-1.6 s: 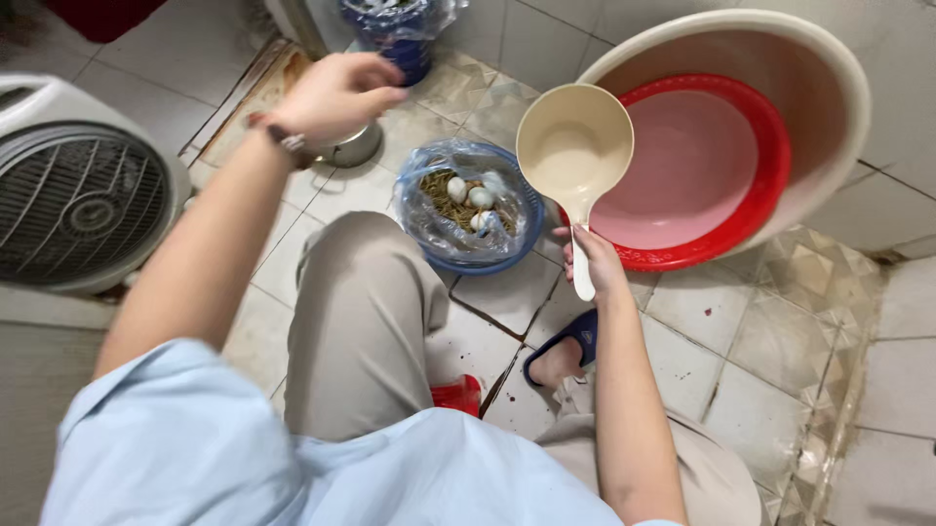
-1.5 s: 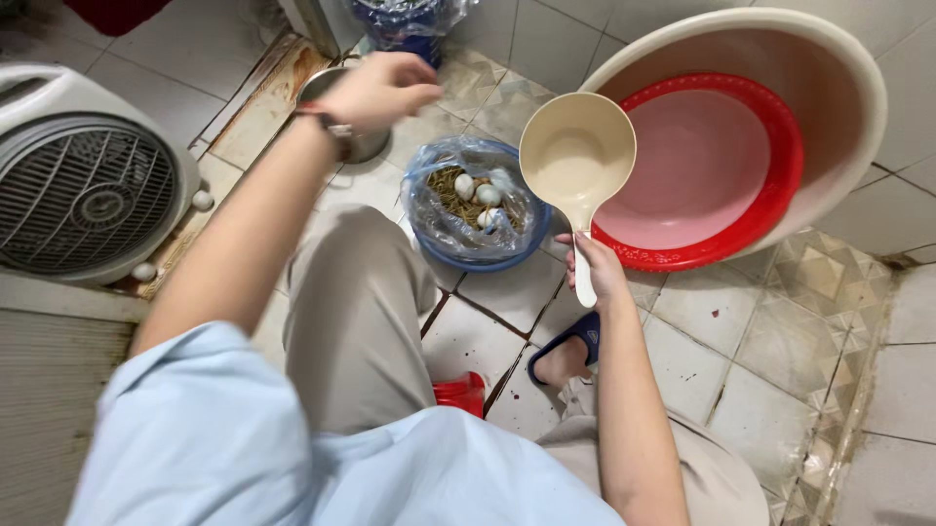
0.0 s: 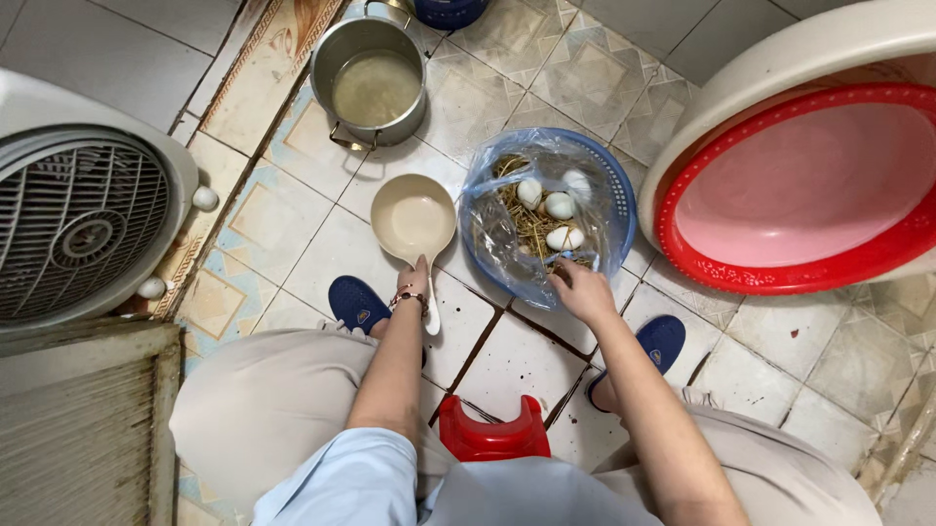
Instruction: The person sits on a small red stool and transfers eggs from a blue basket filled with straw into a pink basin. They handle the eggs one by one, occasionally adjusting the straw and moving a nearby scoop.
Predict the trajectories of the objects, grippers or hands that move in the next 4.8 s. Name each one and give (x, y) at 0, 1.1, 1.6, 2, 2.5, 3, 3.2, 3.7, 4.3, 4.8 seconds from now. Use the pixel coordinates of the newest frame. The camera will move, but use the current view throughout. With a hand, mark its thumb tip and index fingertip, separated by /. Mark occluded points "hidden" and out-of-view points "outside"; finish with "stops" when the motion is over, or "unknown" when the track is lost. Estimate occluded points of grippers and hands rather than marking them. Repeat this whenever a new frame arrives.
beige plastic scoop: (414, 224) (442, 199) stops
pink basin with red rim: (807, 190) (807, 190) (807, 190) (807, 190) (807, 190) (807, 190) (807, 190) (807, 190) (807, 190) (830, 209)
plastic bag of straw: (538, 219) (558, 221) (563, 208) stops
white egg: (529, 191) (529, 191) (544, 182) (536, 198) (532, 211) (524, 251) (520, 254) (534, 238) stops
pale bluish egg: (560, 205) (560, 205) (566, 200) (554, 210) (560, 221) (562, 238) (594, 236) (582, 225) (581, 198) (581, 198)
left hand: (425, 250)/(423, 266) (521, 275)/(513, 255) (534, 211)/(537, 203) (526, 197)/(531, 190) (524, 219)/(524, 199) (517, 265)/(511, 237) (515, 266)/(509, 234) (557, 177)/(554, 163) (593, 209)/(590, 191) (609, 229)/(608, 212)
right hand: (552, 276)/(559, 260) (574, 259)/(575, 245) (569, 218)/(572, 194) (550, 227)/(563, 198) (549, 236)/(575, 214) (552, 247)/(572, 238) (578, 240)/(602, 237) (569, 237)/(592, 227) (791, 112)/(783, 110) (804, 147)/(814, 126)

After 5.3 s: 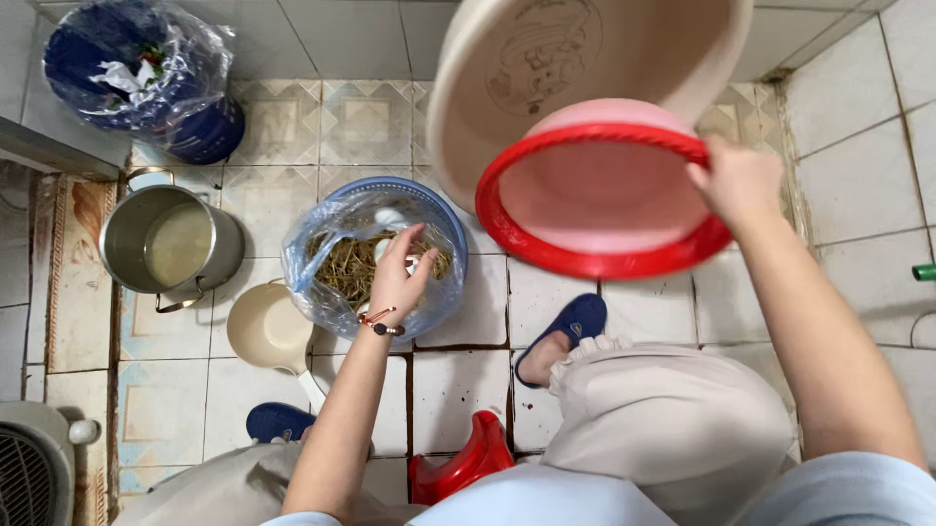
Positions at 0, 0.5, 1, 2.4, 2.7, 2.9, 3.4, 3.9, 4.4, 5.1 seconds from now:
pink basin with red rim: (604, 193) (714, 200) (725, 221) (602, 164) (592, 151) stops
large beige tub: (585, 70) (585, 70) (568, 74) hidden (295, 63) (314, 102) stops
white egg: (414, 264) (414, 264) (414, 264) (414, 264) (414, 264) (414, 264) (414, 264) (411, 264) (410, 275) (479, 172)
left hand: (433, 254)/(422, 226) (420, 230)/(412, 206) (424, 107)/(390, 59) unknown
right hand: (689, 169)/(707, 156) (802, 266)/(807, 260) (724, 296)/(718, 293) (631, 245)/(624, 257) (619, 215)/(623, 235) (595, 169)/(592, 179) (472, 237)/(466, 226) (422, 255)/(411, 248) (414, 285)/(410, 256) (481, 184)/(474, 166)

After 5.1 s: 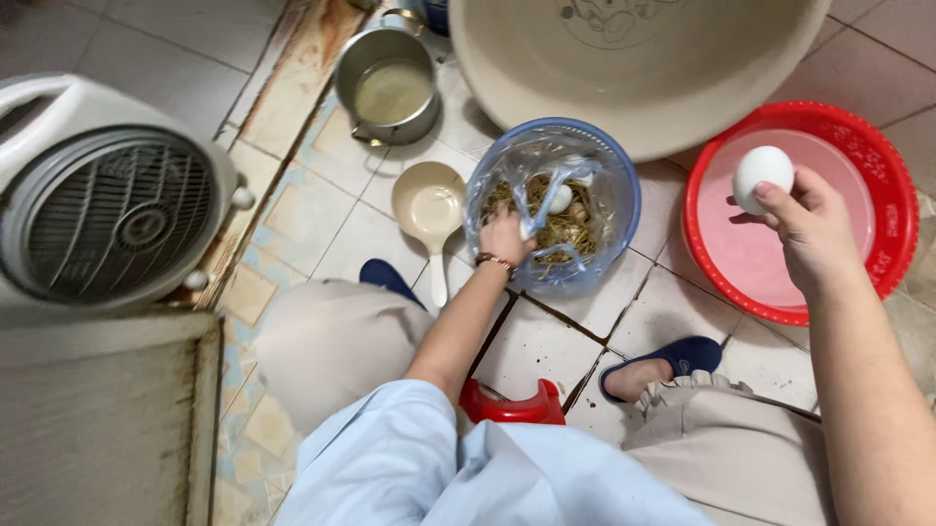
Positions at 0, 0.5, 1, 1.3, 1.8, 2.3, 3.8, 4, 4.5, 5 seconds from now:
white egg: (526, 228) (655, 215) (759, 246) (935, 244) (777, 290) (723, 275) (764, 287) stops
pale bluish egg: (557, 197) (557, 197) (557, 197) (557, 197) (557, 197) (557, 197) (557, 197) (566, 210) (589, 218) (728, 219)
white egg: (763, 178) (737, 222) (814, 216) outside (791, 260) (738, 248) (739, 265) stops
left hand: (533, 244)/(515, 222) (657, 233)/(627, 213) (750, 264)/(724, 223) (653, 239)/(641, 226) (569, 237)/(564, 225) (599, 265)/(580, 227) (539, 222)/(541, 218) (559, 226)/(559, 204) (590, 230)/(584, 200) (693, 249)/(681, 196)
right hand: (757, 190)/(752, 171) (746, 224)/(723, 196) (825, 215)/(779, 187) outside (781, 256)/(769, 264) (736, 250)/(716, 253) (842, 194)/(850, 186) (825, 169)/(833, 147) (711, 236)/(709, 225) (722, 228)/(724, 215)

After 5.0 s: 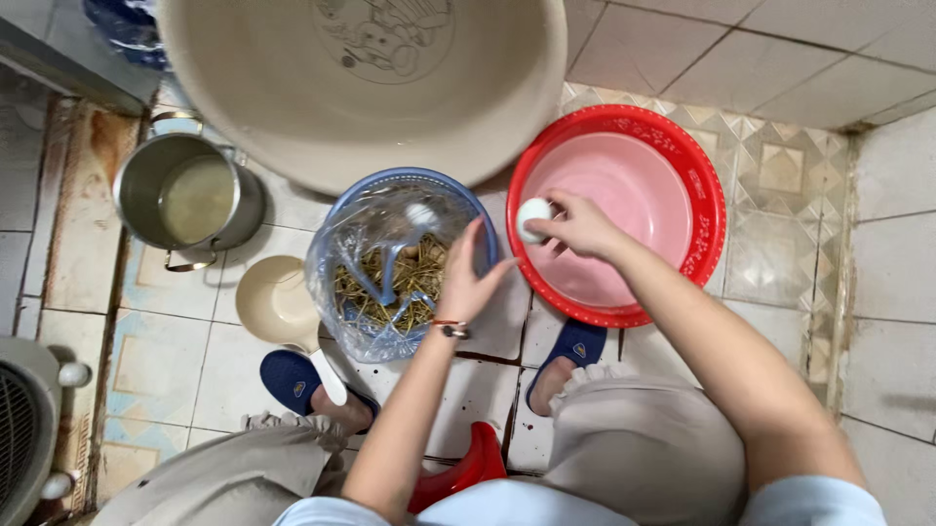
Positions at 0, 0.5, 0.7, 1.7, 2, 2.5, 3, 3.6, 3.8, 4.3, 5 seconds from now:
pale bluish egg: (534, 219) (537, 266) (537, 266) hidden hidden (535, 270) stops
white egg: (421, 216) (421, 216) (405, 227) (475, 258) (534, 244) (540, 238) (535, 227) (534, 217) stops
left hand: (511, 264)/(479, 219) (403, 275)/(396, 263) (400, 253)/(396, 253) (484, 272)/(462, 250) (502, 272)/(483, 238) (388, 290)/(385, 279) (407, 294)/(396, 274) (356, 253)/(349, 237) (337, 240)/(332, 226) (364, 244)/(356, 225) (391, 265)/(387, 253)
right hand: (531, 231)/(534, 213) (534, 279)/(539, 259) (534, 278)/(540, 255) (503, 269)/(489, 244) (533, 244)/(527, 242) (526, 244)/(547, 244) (526, 213)/(541, 203) (423, 295)/(413, 253) (443, 298)/(448, 246) (440, 300)/(454, 252) (426, 301)/(444, 255)

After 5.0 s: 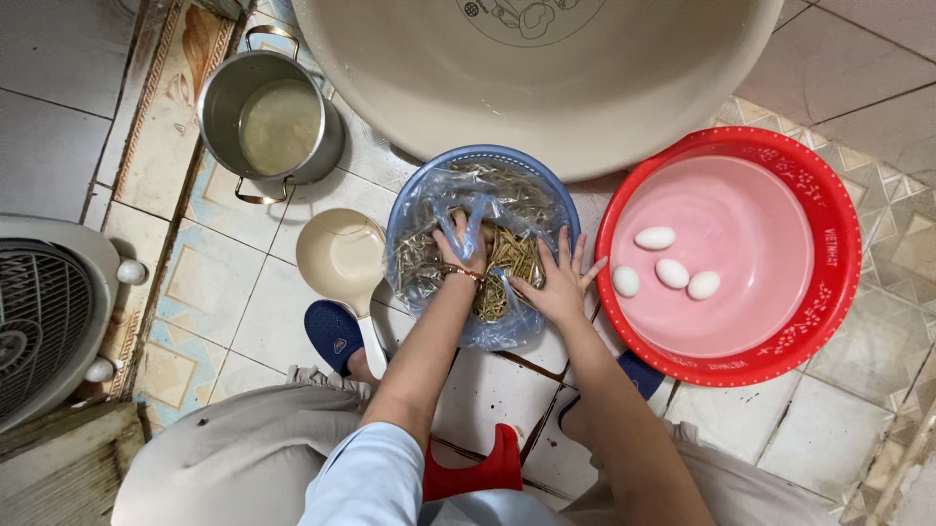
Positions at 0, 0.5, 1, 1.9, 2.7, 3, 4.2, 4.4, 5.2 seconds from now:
brown egg: (484, 238) (480, 245) (473, 263) (648, 225) (654, 308) stops
left hand: (473, 229)/(472, 215) (486, 256)/(472, 243) (461, 259)/(465, 262) (454, 253)/(459, 261) (468, 275)/(465, 273) (461, 219)/(457, 224) (446, 262)/(445, 249) (469, 251)/(472, 230) (490, 218)/(485, 218)
right hand: (509, 282)/(538, 237) (508, 282)/(535, 240) (547, 227)/(539, 227) (633, 225)/(654, 213) (633, 312)/(669, 305) (633, 307)/(667, 295) (511, 194)/(528, 147) (516, 230)/(536, 165) (529, 250)/(543, 203)

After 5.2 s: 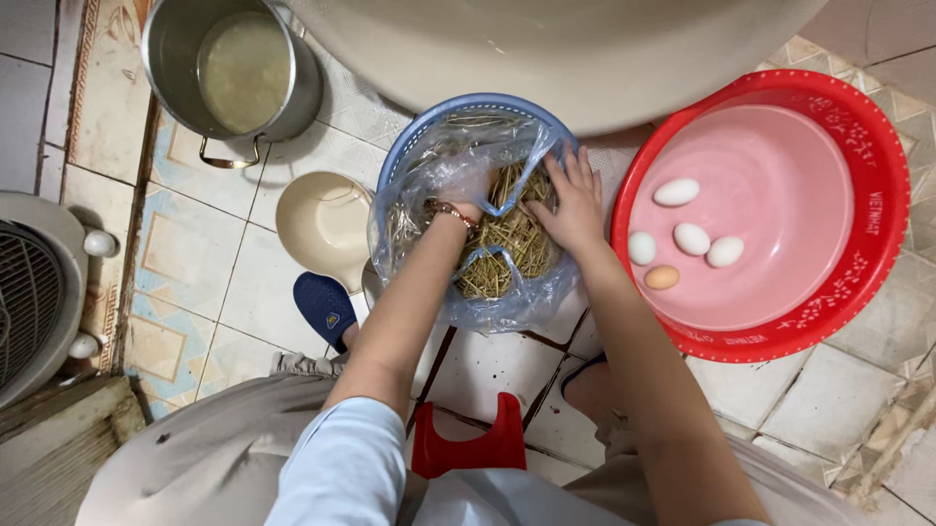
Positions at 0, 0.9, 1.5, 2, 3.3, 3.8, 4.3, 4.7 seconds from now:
plastic bag of straw: (475, 222) (468, 208) (468, 208) (468, 208) (472, 211) (472, 203) (476, 205) (487, 213)
brown egg: hidden (530, 243) (666, 209) (687, 277) (710, 290) stops
brown egg: hidden hidden hidden hidden (473, 211) (465, 215) (456, 218) (494, 230)
left hand: (488, 170)/(482, 170) (490, 205)/(541, 209) (519, 217)/(575, 236) (481, 213)/(508, 220) (509, 303)/(519, 299) (472, 189)/(468, 189) (466, 229)/(447, 200) (513, 239)/(490, 205)
right hand: (531, 208)/(547, 155) (555, 277)/(558, 196) (674, 207)/(643, 194) (686, 277)/(703, 266) (485, 275)/(475, 240) (499, 295)/(481, 270) (493, 283)/(488, 260) (510, 249)/(515, 212)

